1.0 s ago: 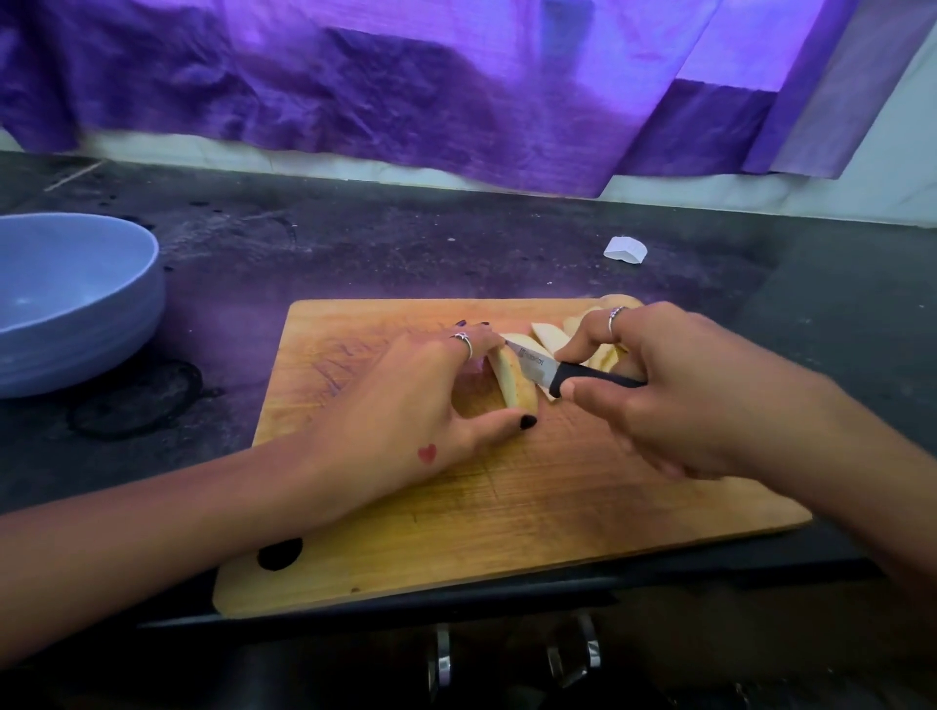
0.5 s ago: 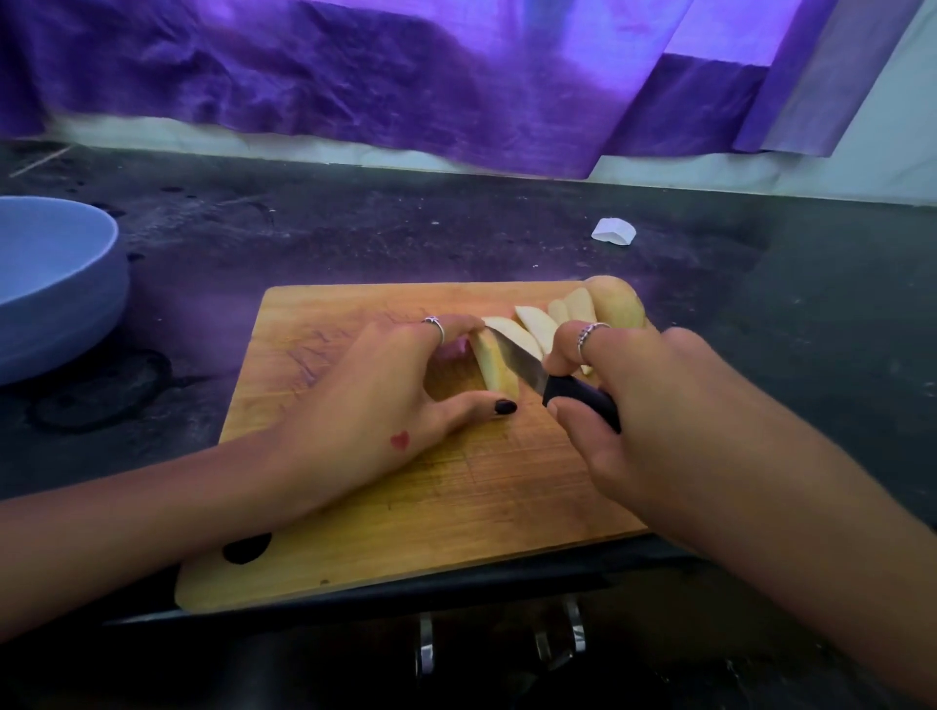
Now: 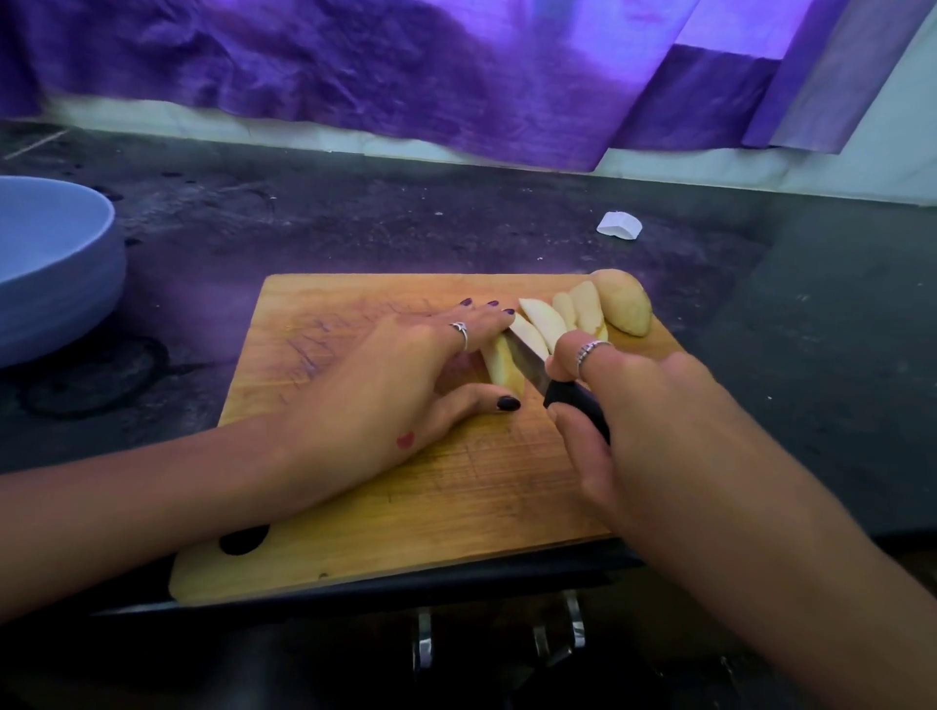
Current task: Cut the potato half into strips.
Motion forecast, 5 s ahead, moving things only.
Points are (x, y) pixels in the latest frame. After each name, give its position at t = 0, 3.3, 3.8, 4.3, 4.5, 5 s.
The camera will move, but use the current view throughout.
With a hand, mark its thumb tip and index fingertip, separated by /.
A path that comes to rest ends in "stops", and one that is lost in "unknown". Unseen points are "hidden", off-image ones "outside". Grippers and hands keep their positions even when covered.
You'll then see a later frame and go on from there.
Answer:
black-handled paring knife: (550, 388) hidden (527, 407) (584, 477) (604, 491) (583, 487)
potato piece with skin: (501, 365) (493, 366) (495, 368) (529, 416) (541, 432) (485, 452)
left hand: (519, 400)/(521, 306) (514, 394)/(507, 332) (519, 399)/(511, 323) (526, 433)/(530, 337) (521, 428)/(537, 329) (482, 441)/(511, 373)
right hand: (543, 406)/(515, 322) (505, 424)/(477, 402) (525, 408)/(503, 348) (540, 525)/(558, 478) (598, 516)/(593, 487) (597, 536)/(533, 474)

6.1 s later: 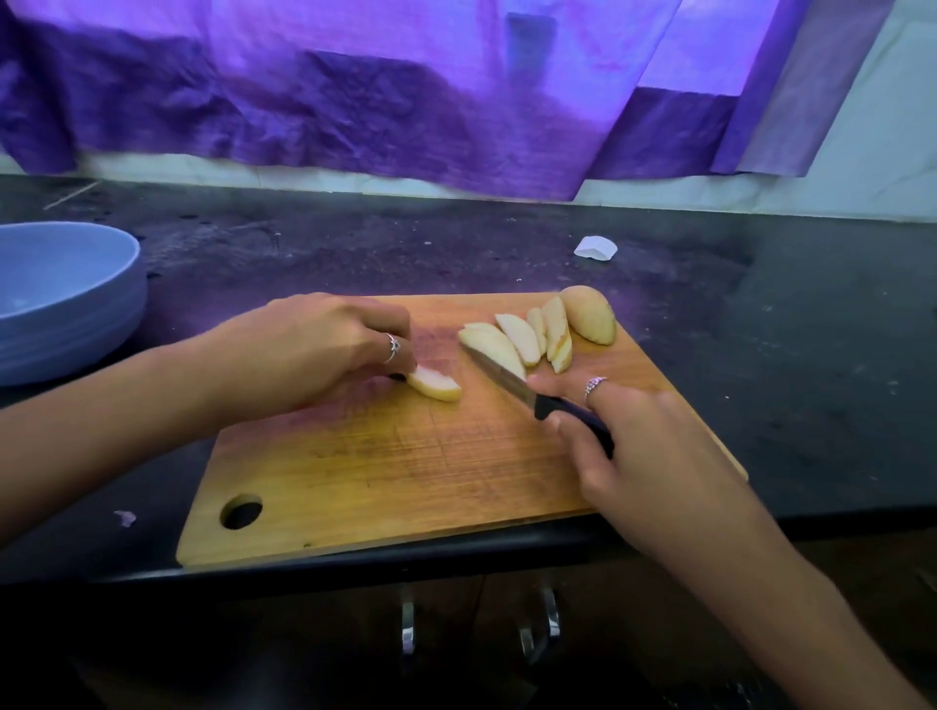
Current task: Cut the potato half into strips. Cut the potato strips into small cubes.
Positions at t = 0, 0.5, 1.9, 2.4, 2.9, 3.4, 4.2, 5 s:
black-handled paring knife: (540, 404) (502, 384) (451, 371) (446, 356) (480, 390) (481, 405) (456, 400) (555, 378)
potato piece with skin: (430, 382) (430, 379) (423, 378) (426, 378) (426, 383) (425, 382) (413, 380) (409, 386)
left hand: (409, 370)/(421, 376) (430, 372)/(407, 365) (436, 413)/(433, 365) (426, 413)/(436, 360) (429, 408)/(412, 380) (412, 408)/(426, 379) (399, 407)/(405, 395) (401, 380)/(409, 381)
right hand: (542, 403)/(514, 357) (507, 393)/(491, 328) (446, 373)/(421, 328) (441, 357)/(412, 328) (469, 394)/(433, 349) (472, 416)/(443, 373) (473, 415)/(430, 376) (584, 413)/(544, 323)

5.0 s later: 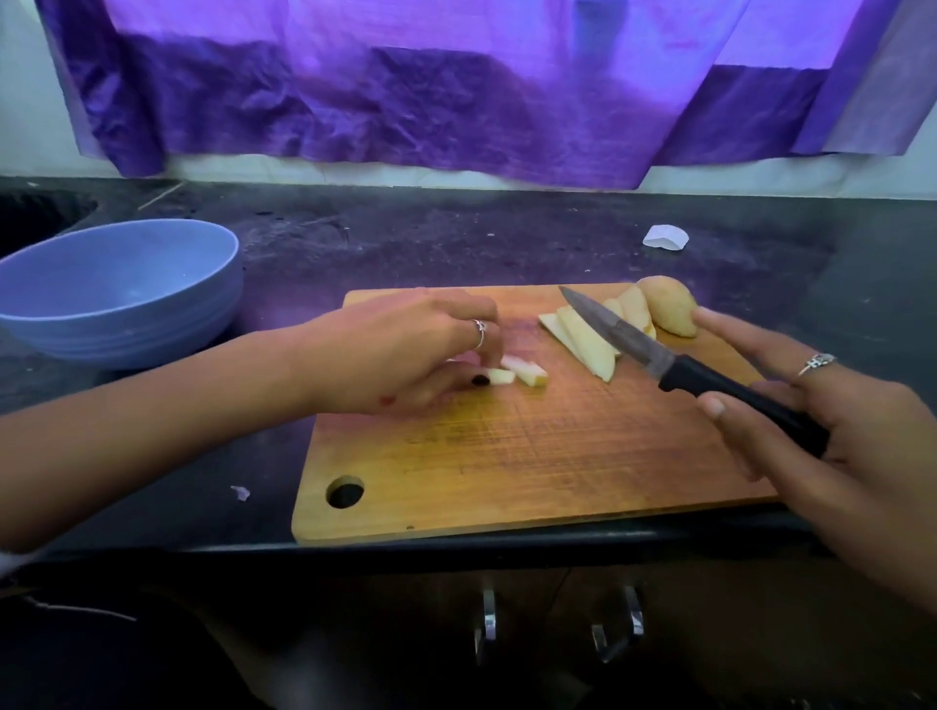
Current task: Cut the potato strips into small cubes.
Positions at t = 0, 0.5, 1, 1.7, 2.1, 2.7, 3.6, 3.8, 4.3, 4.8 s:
black-handled paring knife: (671, 369) (575, 388) (560, 416) (558, 356) (529, 400) (505, 394) (483, 399) (484, 402) (477, 415) (497, 438)
potato piece with skin: (492, 376) (465, 401) (462, 372) (447, 372) (449, 380) (446, 379) (443, 381) (443, 381) (439, 387) (438, 388)
left hand: (486, 370)/(491, 372) (468, 397)/(480, 375) (464, 369)/(440, 375) (440, 377)/(438, 365) (425, 388)/(434, 382) (427, 396)/(430, 394) (427, 396)/(442, 391) (429, 393)/(434, 396) (419, 393)/(435, 388) (422, 389)/(434, 392)
right hand: (710, 406)/(654, 311) (584, 398)/(562, 356) (582, 446)/(562, 415) (555, 385)/(558, 367) (531, 411)/(501, 348) (503, 392)/(473, 342) (478, 391)/(445, 335) (482, 392)/(446, 340) (479, 407)/(444, 335) (501, 428)/(456, 356)

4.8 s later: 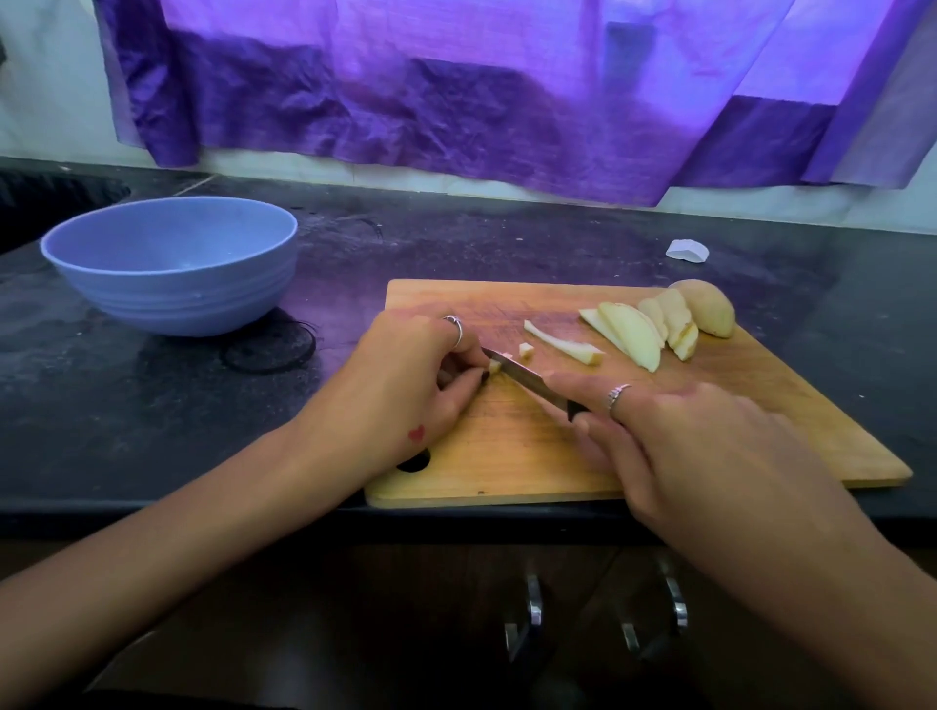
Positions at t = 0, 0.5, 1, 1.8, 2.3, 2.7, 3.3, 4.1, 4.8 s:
black-handled paring knife: (570, 407) (536, 386) (543, 397) (523, 400) (599, 357) (652, 356) (681, 367) (722, 392) (646, 409)
potato piece with skin: (493, 367) (477, 369) (478, 368) (474, 369) (505, 353) hidden hidden hidden hidden
thin potato strip: (564, 345) (564, 345) (564, 345) (564, 345) (564, 345) (564, 345) (580, 343) (570, 358) (528, 383)
left hand: (478, 367)/(489, 371) (456, 366)/(467, 370) (456, 371)/(459, 383) (461, 372)/(460, 381) (514, 358)/(491, 361) (541, 336)/(534, 326) (579, 325)/(566, 323) (608, 363)/(590, 349) (508, 403)/(532, 373)
right hand: (573, 397)/(530, 326) (533, 378)/(504, 319) (544, 382)/(503, 319) (522, 392)/(485, 320) (604, 369)/(580, 342) (656, 374)/(633, 342) (687, 370)/(661, 331) (739, 405)/(714, 410) (667, 427)/(627, 403)

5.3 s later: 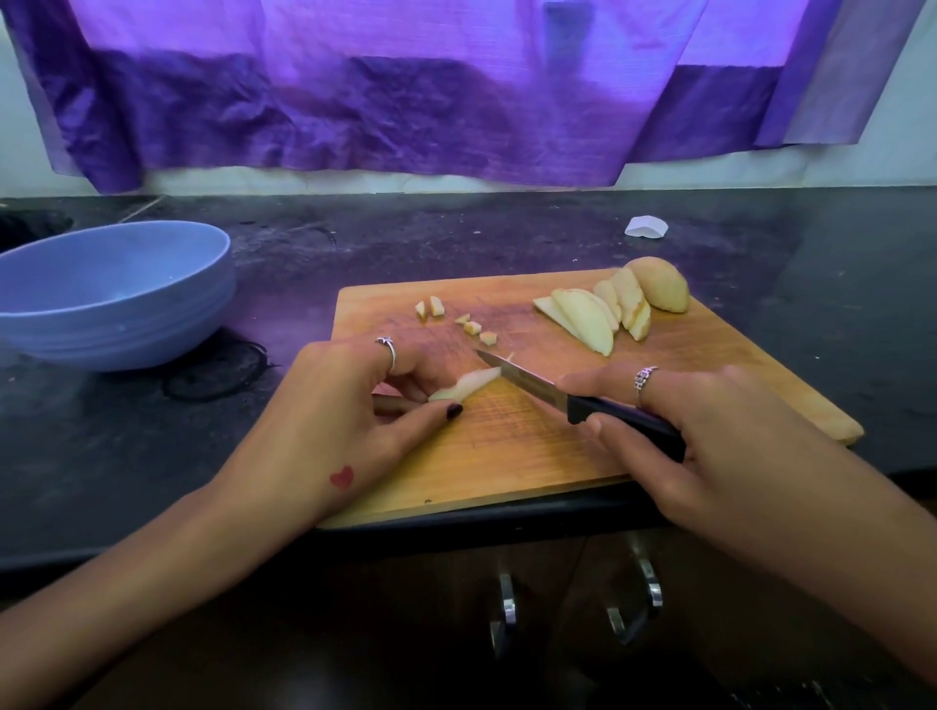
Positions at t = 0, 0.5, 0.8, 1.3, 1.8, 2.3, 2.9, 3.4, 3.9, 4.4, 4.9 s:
black-handled paring knife: (571, 407) (546, 400) (561, 396) (545, 409) (522, 393) (531, 402) (518, 428) (538, 426) (511, 426) (484, 413) (510, 419)
left hand: (456, 406)/(457, 385) (458, 405)/(458, 389) (460, 402)/(460, 388) (471, 397)/(471, 392) (470, 398)/(482, 397) (468, 393)/(468, 388) (458, 400)/(433, 364) (470, 393)/(450, 394) (458, 399)/(465, 397) (455, 396)/(446, 392) (458, 394)/(446, 396)
right hand: (589, 417)/(536, 377) (553, 408)/(512, 362) (566, 404)/(523, 351) (562, 413)/(507, 379) (531, 401)/(488, 349) (546, 413)/(508, 379) (518, 426)/(489, 371) (539, 434)/(504, 358) (506, 430)/(481, 370) (482, 414)/(474, 405) (510, 413)/(473, 348)

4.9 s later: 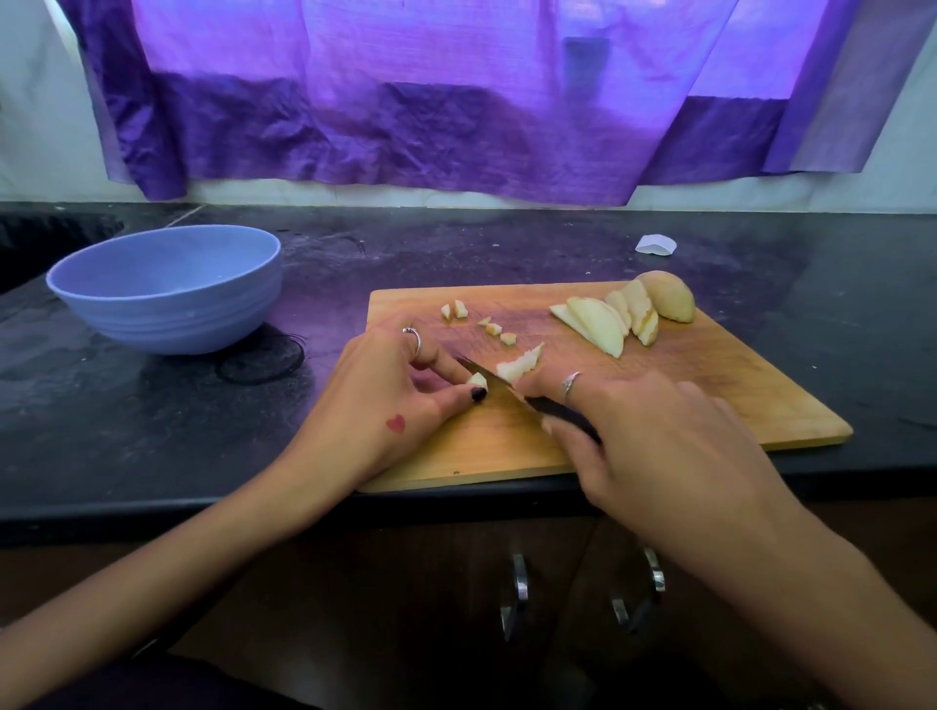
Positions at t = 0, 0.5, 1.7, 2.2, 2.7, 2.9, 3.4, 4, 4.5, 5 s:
black-handled paring knife: (531, 403) (527, 397) (515, 396) (500, 404) (547, 435) (583, 397) (602, 317) (693, 305) (744, 281) (709, 291)
thin potato strip: (477, 382) (482, 379) (475, 380) (471, 379) (466, 370) (476, 355) (476, 319) hidden hidden hidden
pale potato slice: (572, 322) (572, 322) (572, 322) (572, 322) (572, 322) (572, 322) (572, 322) (572, 322) (601, 332) (536, 353)
left hand: (482, 384)/(471, 386) (484, 380)/(478, 385) (474, 382)/(471, 383) (468, 382)/(461, 391) (468, 370)/(457, 371) (479, 353)/(459, 352) (455, 305)/(471, 300) (546, 304)/(566, 280) (585, 326)/(613, 320) (509, 333)/(515, 334)
right hand: (532, 397)/(500, 340) (529, 405)/(517, 385) (515, 386)/(499, 359) (494, 415)/(478, 371) (538, 439)/(522, 381) (579, 393)/(559, 346) (612, 325)/(582, 292) (710, 319)/(688, 283) (765, 297)/(749, 262) (719, 311)/(708, 287)

